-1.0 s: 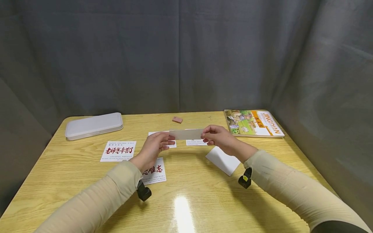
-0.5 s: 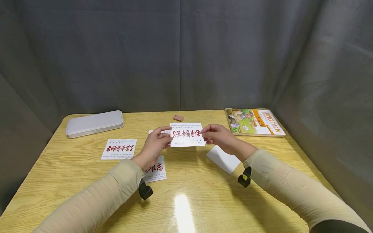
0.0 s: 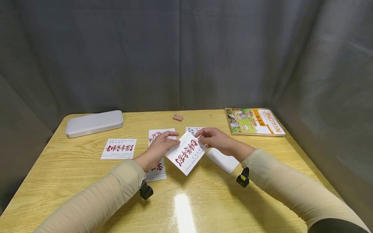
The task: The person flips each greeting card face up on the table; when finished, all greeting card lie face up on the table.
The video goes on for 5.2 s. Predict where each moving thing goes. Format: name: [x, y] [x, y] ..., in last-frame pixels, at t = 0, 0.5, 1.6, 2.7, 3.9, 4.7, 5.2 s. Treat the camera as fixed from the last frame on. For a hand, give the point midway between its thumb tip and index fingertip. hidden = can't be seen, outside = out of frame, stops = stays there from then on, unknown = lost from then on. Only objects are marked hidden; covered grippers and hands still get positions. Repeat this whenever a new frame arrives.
white greeting card with red calligraphy 老师您辛苦了: [186, 153] [185, 146] [191, 170] [202, 175] [196, 175] stops
white greeting card with red calligraphy 桃李满天下: [224, 160] [224, 160] [224, 160] [225, 157] [227, 157] [221, 133] [220, 129]
left hand: [180, 137] [174, 134] [193, 167] [198, 179] [223, 176] [208, 136] [205, 129]
right hand: [197, 138] [195, 135] [202, 157] [228, 148] [231, 150] [229, 132] [228, 127]

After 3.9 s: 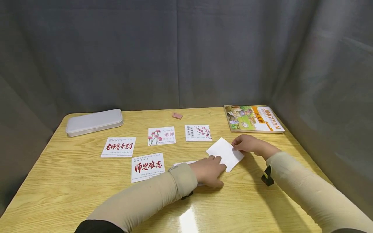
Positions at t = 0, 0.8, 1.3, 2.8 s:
white greeting card with red calligraphy 桃李满天下: [225, 154] [219, 131] [217, 127] hidden
left hand: [222, 173] [207, 134] [204, 127] unknown
right hand: [230, 148] [228, 129] [226, 125] unknown

